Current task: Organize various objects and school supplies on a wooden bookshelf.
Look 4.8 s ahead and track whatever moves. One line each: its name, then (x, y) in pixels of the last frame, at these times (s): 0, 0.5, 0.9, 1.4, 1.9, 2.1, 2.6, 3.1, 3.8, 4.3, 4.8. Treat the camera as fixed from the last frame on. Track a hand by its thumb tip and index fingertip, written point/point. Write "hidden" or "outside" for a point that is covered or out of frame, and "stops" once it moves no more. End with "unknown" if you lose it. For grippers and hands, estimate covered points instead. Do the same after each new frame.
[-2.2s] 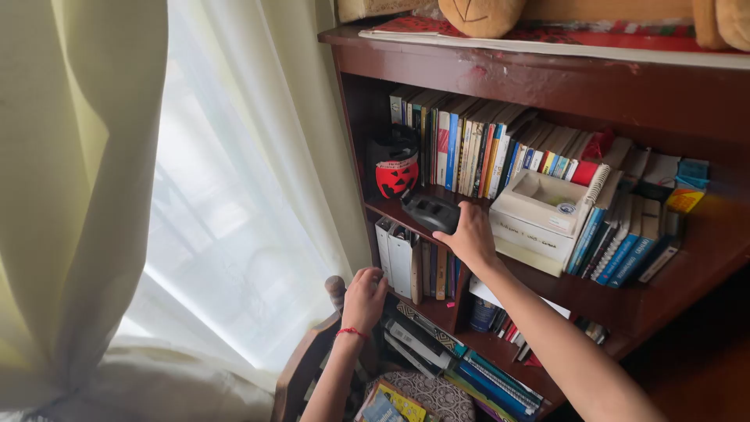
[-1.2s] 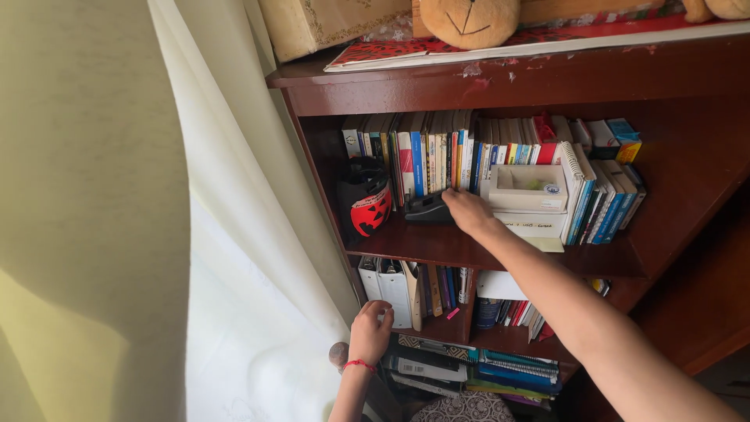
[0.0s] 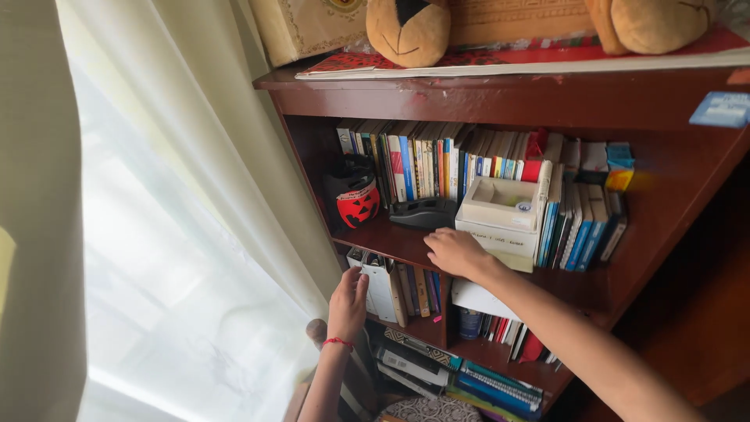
left hand: (364, 276)/(358, 268) (414, 350)/(400, 339) outside outside unknown
right hand: (430, 255)/(430, 241) (412, 310)/(393, 283) outside outside unknown

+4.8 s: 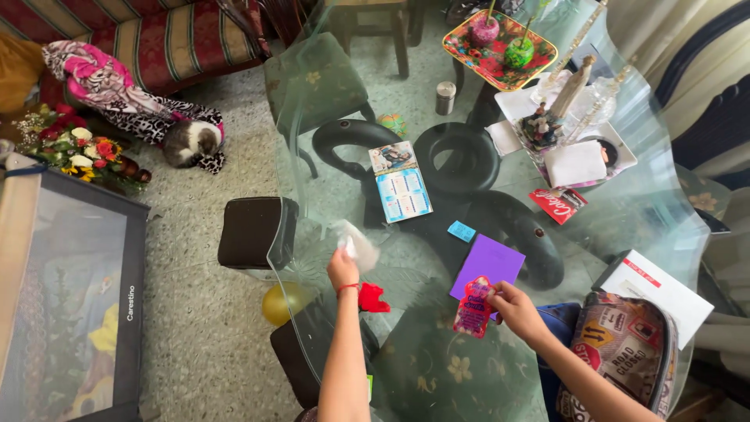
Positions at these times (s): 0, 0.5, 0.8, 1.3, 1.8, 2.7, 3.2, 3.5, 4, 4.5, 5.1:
pink candy wrapper: (475, 307) (618, 342) outside hidden outside (748, 280) (569, 333) (494, 363) (438, 382) outside hidden
clear plastic wrapper: (356, 245) hidden hidden hidden hidden outside (561, 315) (480, 349) (430, 370) outside hidden
small red scrap: (373, 298) (373, 298) (373, 298) (373, 298) (373, 298) (382, 289) (427, 283) (430, 286) (416, 327) (467, 325) (647, 352)
left hand: (349, 253)/(348, 249) (420, 240)/(429, 227) (492, 258)/(498, 246) (627, 287)/(616, 283) outside (386, 306)/(382, 287) (428, 287)/(426, 275) (450, 293)/(445, 274) (432, 332)/(426, 316) (479, 328)/(469, 304) (596, 315)/(591, 327)
right hand: (489, 296)/(486, 298) (532, 287)/(527, 275) (635, 285)/(646, 261) (671, 311)/(653, 301) outside (632, 248)/(656, 212) (509, 280)/(514, 280) (447, 278)/(450, 272) (469, 277)/(472, 251) (479, 339)/(476, 317) (677, 366)/(669, 350)

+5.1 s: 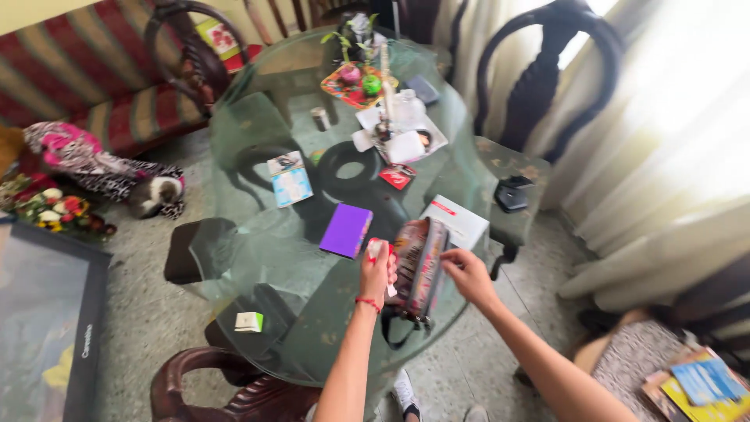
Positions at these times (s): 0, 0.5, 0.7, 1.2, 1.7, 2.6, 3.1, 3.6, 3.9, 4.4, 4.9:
pink candy wrapper: (380, 253) (416, 233) (412, 233) hidden hidden hidden outside outside outside outside outside
clear plastic wrapper: (379, 253) (414, 230) (409, 231) (424, 246) (527, 305) outside outside outside outside outside outside
small red scrap: (387, 250) (423, 241) (415, 244) (431, 254) (547, 322) outside outside outside outside outside outside
wooden chair with patterned cushion: (662, 358) (662, 358) (662, 358) (662, 358) (662, 358) (662, 358) (662, 358) (729, 368) (726, 364) (694, 341) (721, 350)
left hand: (386, 243)/(387, 252) (420, 220)/(426, 239) (420, 222)/(423, 230) (437, 245)/(439, 254) (536, 307)/(526, 320) outside outside outside outside (701, 226)/(684, 219) (739, 234)/(733, 239)
right hand: (441, 265)/(441, 258) (464, 250)/(462, 249) (454, 248)/(452, 247) (467, 278)/(462, 276) (543, 377)/(541, 370) outside outside outside outside outside outside

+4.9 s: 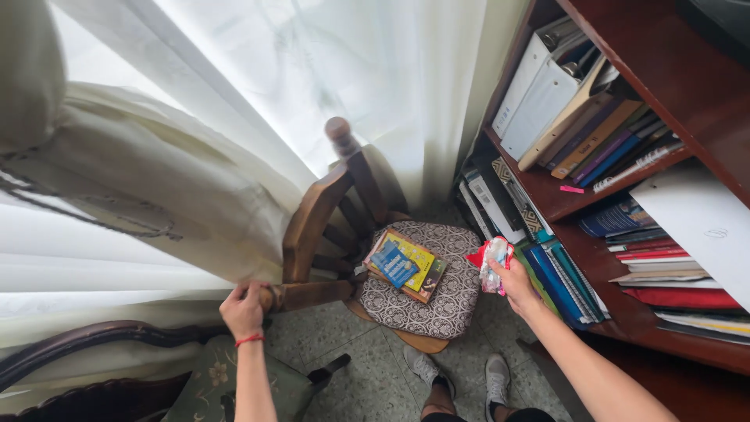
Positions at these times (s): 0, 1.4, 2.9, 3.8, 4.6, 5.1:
pink candy wrapper: (498, 274) (197, 366) outside outside hidden hidden
clear plastic wrapper: (496, 264) (203, 335) outside outside outside hidden
small red scrap: (477, 257) (188, 333) hidden outside hidden hidden
left hand: (255, 279)/(261, 281) (192, 353)/(177, 338) outside outside outside outside
right hand: (490, 260)/(486, 252) (196, 358)/(196, 345) outside outside outside outside

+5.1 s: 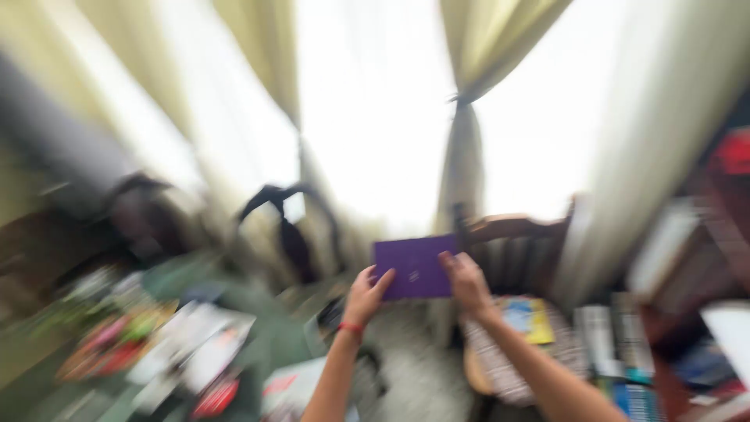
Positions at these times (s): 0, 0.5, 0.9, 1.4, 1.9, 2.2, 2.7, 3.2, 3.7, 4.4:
purple book: (415, 267) (540, 223) (672, 181) (708, 144) (727, 105) (738, 117) outside outside outside outside
left hand: (390, 273)/(381, 267) (489, 196)/(495, 210) (644, 198)/(646, 192) (687, 167)/(685, 152) (696, 148)/(693, 128) (709, 160)/(701, 144) (726, 170)/(727, 148) outside outside outside
right hand: (441, 261)/(440, 264) (563, 233)/(560, 237) (659, 245)/(664, 209) (697, 192)/(733, 184) (687, 185)/(717, 181) (721, 192)/(746, 191) (746, 220)/outside outside outside outside

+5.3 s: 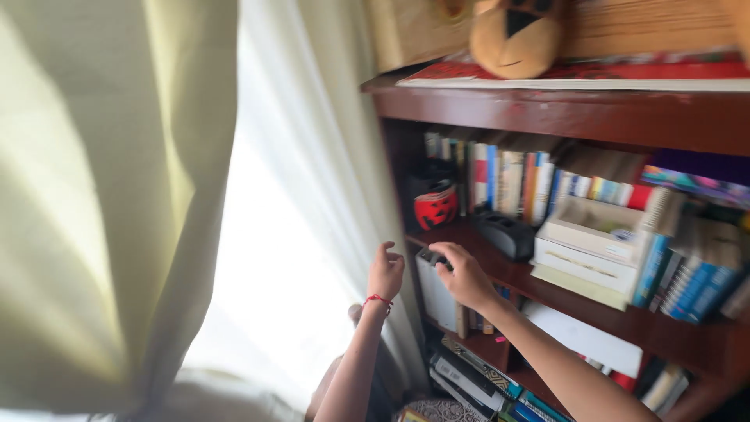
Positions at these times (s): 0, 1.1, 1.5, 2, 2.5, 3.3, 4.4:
white book with red label: hidden outside outside outside outside outside (500, 398)
left hand: (399, 259)/(391, 244) outside unknown
right hand: (437, 266)/(430, 249) outside unknown

